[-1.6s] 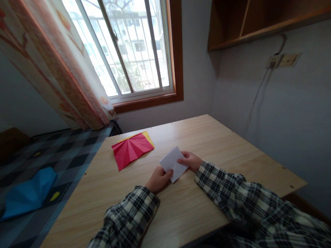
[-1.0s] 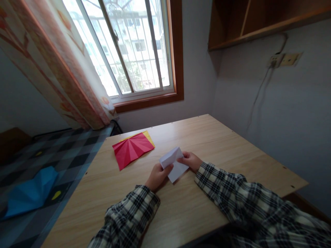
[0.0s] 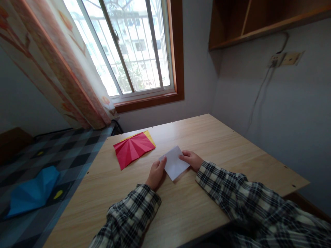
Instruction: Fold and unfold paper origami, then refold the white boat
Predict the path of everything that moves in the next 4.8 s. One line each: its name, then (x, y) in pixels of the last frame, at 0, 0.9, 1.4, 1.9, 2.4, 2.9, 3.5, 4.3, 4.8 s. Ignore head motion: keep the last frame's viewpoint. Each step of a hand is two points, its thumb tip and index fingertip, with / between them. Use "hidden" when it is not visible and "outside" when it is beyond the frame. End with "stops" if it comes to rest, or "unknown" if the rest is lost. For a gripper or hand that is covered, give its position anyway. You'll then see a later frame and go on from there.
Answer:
white folded origami paper: (175, 163) (174, 162) (173, 159) (172, 158) (172, 156) (173, 155) (171, 153) (173, 155) (174, 153)
right hand: (178, 156)/(175, 157) (177, 159)/(174, 159) (179, 155)/(178, 158) (179, 155)/(178, 158) (181, 151)/(181, 155) (181, 151)/(181, 155) (180, 152)/(182, 158) (174, 165)/(178, 171) (175, 161)/(181, 169)

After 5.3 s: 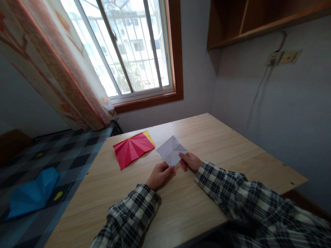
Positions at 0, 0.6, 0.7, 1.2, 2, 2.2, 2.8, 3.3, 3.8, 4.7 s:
white folded origami paper: (172, 152) (170, 154) (170, 154) (169, 155) (170, 162) (171, 162) (172, 162) (172, 159) stops
left hand: (176, 167)/(174, 173) (174, 165)/(174, 167) (173, 165)/(174, 166) (172, 163)/(173, 165) (169, 161)/(170, 158) (165, 156)/(170, 160) (166, 157)/(170, 159) (169, 160)/(171, 158) (167, 158)/(170, 156) (169, 159)/(172, 158)
right hand: (178, 153)/(181, 165) (177, 156)/(181, 167) (178, 154)/(180, 166) (181, 151)/(182, 163) (177, 156)/(177, 162) (177, 156)/(177, 162) (178, 155)/(176, 156) (180, 152)/(178, 147) (179, 155)/(176, 145) (180, 157)/(177, 144)

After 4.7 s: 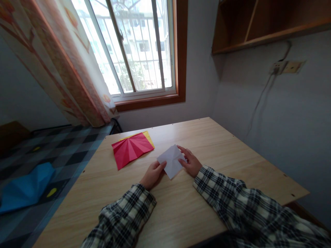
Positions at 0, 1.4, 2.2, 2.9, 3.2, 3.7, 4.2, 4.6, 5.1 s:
white folded origami paper: (172, 161) (172, 161) (172, 161) (169, 157) (168, 157) (168, 156) (167, 158) stops
left hand: (168, 162)/(172, 161) (168, 162)/(171, 161) (168, 162)/(171, 161) (164, 159)/(167, 156) (164, 159)/(167, 155) (166, 166)/(169, 157) (165, 161)/(167, 155) (166, 162)/(167, 155) (167, 163)/(168, 159)
right hand: (179, 160)/(177, 147) (181, 160)/(178, 145) (181, 161)/(177, 147) (182, 162)/(175, 159) (181, 161)/(174, 161) (182, 159)/(176, 159) (180, 160)/(174, 161) (180, 161)/(174, 161) (176, 164)/(177, 160)

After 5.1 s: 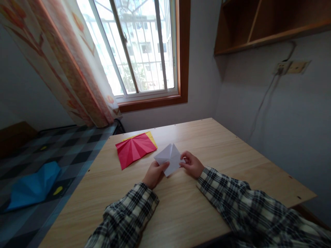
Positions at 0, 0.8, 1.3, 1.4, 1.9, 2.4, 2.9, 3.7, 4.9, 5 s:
white folded origami paper: (169, 158) (173, 164) (174, 167) (174, 167) (174, 165) (173, 162) (174, 161) (172, 158) stops
left hand: (170, 163)/(171, 159) (175, 168)/(175, 163) (174, 166)/(175, 164) (174, 167)/(175, 164) (170, 162)/(173, 163) (164, 156)/(171, 159) (166, 158)/(169, 160) (162, 156)/(166, 157) (172, 165)/(173, 162) (172, 165)/(174, 161)
right hand: (179, 164)/(180, 160) (178, 169)/(175, 167) (177, 169)/(175, 167) (177, 169)/(175, 167) (177, 167)/(175, 166) (179, 161)/(178, 165) (181, 156)/(183, 161) (184, 152)/(186, 159) (181, 156)/(181, 153) (181, 157)/(181, 149)

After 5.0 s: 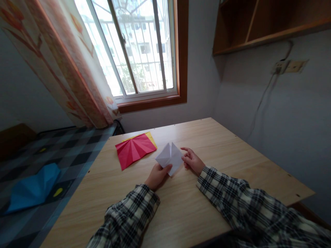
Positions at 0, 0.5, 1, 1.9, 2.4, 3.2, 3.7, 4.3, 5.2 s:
white folded origami paper: (170, 158) (170, 158) (169, 159) (168, 158) (170, 158) (170, 161) (172, 160) (173, 161) (175, 163)
left hand: (172, 165)/(174, 161) (172, 164)/(173, 161) (172, 164)/(173, 159) (171, 164)/(173, 161) (173, 166)/(174, 164) (174, 165)/(176, 166) (174, 167)/(176, 165) (177, 170)/(176, 172) (176, 168)/(177, 171)
right hand: (181, 157)/(181, 149) (181, 161)/(178, 151) (181, 161)/(178, 158) (182, 156)/(180, 164) (179, 160)/(185, 160) (179, 163)/(183, 160) (180, 160)/(180, 153) (179, 162)/(178, 152) (177, 166)/(175, 165)

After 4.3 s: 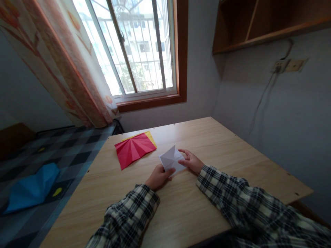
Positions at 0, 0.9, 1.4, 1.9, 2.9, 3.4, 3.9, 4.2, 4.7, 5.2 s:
white folded origami paper: (173, 161) (174, 163) (174, 162) (169, 157) (167, 155) (168, 155) (169, 153) (172, 151) (173, 159) (163, 152)
left hand: (176, 169)/(176, 171) (175, 168)/(177, 170) (175, 167)/(176, 170) (172, 162)/(173, 163) (169, 160)/(170, 161) (170, 161)/(170, 163) (171, 162)/(170, 163) (167, 159)/(159, 148) (168, 166)/(170, 153) (162, 156)/(166, 159)
right hand: (178, 162)/(178, 151) (177, 165)/(174, 164) (177, 165)/(174, 165) (177, 160)/(180, 166) (179, 159)/(182, 166) (180, 156)/(183, 163) (180, 155)/(183, 163) (180, 156)/(182, 163) (178, 162)/(180, 169) (178, 162)/(176, 162)

